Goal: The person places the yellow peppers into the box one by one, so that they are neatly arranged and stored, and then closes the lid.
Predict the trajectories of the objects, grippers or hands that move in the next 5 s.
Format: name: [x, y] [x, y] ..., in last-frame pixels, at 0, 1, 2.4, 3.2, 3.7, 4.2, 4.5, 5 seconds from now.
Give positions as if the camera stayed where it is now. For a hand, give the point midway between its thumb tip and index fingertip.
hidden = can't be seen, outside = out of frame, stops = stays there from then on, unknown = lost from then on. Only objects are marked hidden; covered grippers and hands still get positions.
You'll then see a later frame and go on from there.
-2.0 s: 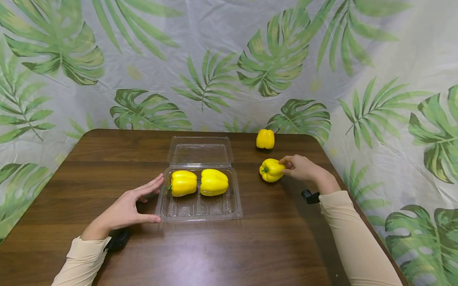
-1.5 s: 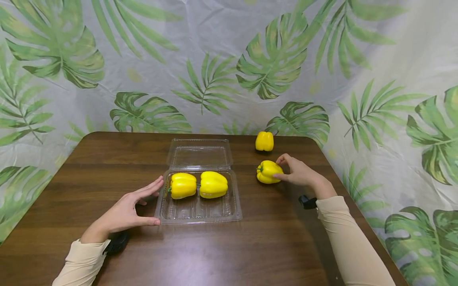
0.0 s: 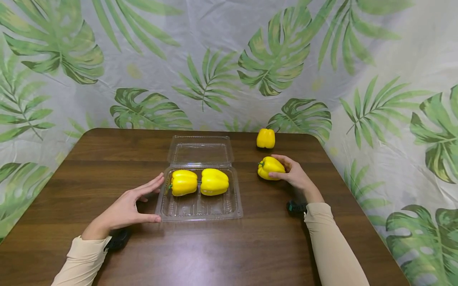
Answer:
yellow bell pepper: [271, 168] [264, 164] [231, 170] [213, 185] [200, 191] [190, 197] [187, 200] [185, 201]
right hand: [273, 164] [266, 159] [229, 169] [209, 184] [198, 190] [190, 196] [186, 198] [184, 200]

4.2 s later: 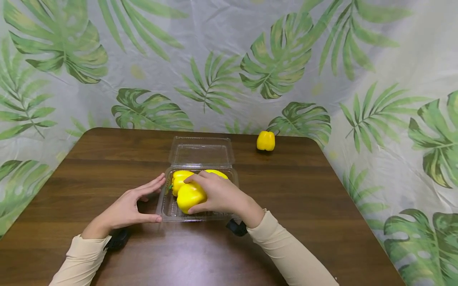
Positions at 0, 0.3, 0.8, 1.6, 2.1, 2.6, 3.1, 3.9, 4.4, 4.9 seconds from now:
right hand: [191, 196] [187, 199] [185, 200] [190, 199] [193, 199] [189, 201] [187, 201] [189, 198] [202, 185] [233, 161]

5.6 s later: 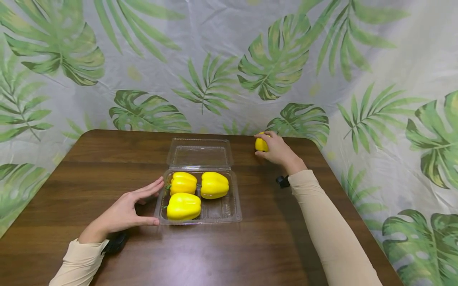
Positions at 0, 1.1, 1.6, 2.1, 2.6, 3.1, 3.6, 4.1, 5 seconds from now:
yellow bell pepper: [263, 144] [264, 144] [266, 146] [266, 147] [268, 149] [271, 151] [271, 153] [270, 155] [263, 159]
right hand: [258, 145] [264, 141] [268, 142] [270, 143] [273, 143] [278, 152] [276, 152] [273, 153] [266, 158]

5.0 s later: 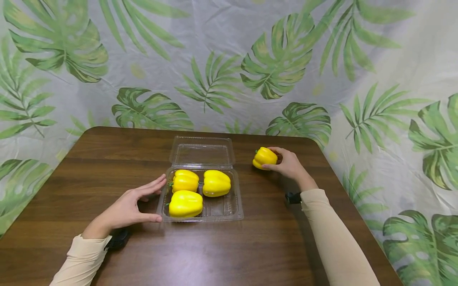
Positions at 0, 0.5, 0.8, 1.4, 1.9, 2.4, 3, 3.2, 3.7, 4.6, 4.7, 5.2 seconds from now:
yellow bell pepper: [265, 158] [263, 160] [260, 165] [252, 173] [245, 183] [239, 190] [225, 197] [223, 199] [220, 201] stops
right hand: [267, 157] [265, 159] [263, 163] [254, 172] [247, 183] [240, 189] [227, 195] [225, 197] [222, 198] stops

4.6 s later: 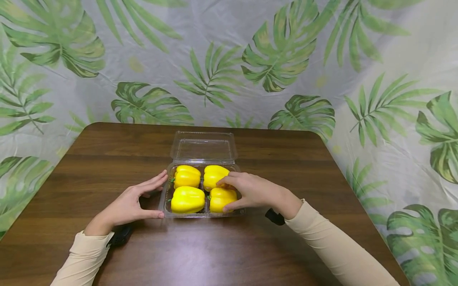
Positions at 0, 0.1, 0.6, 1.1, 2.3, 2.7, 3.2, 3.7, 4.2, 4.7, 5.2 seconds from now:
clear plastic box with hinged lid: [204, 175] [204, 175] [204, 175] [204, 175] [204, 175] [205, 175] [206, 176] [206, 172] [206, 166] stops
right hand: [223, 197] [223, 197] [223, 197] [226, 200] [243, 159] [241, 159] [240, 159] [241, 156] [240, 151] [243, 140] [245, 137]

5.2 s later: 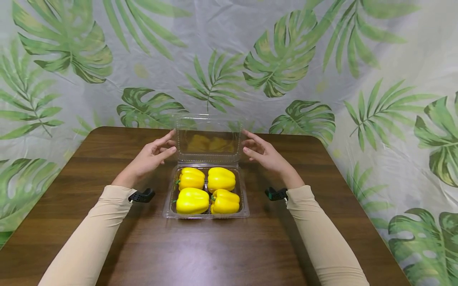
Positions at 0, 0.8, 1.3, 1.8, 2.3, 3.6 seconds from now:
clear plastic box with hinged lid: [208, 168] [207, 181] stops
left hand: [179, 139] [168, 161] [170, 170] [172, 178] [179, 185] [180, 188]
right hand: [246, 141] [250, 165] [250, 182] [249, 189] [249, 186] [246, 185]

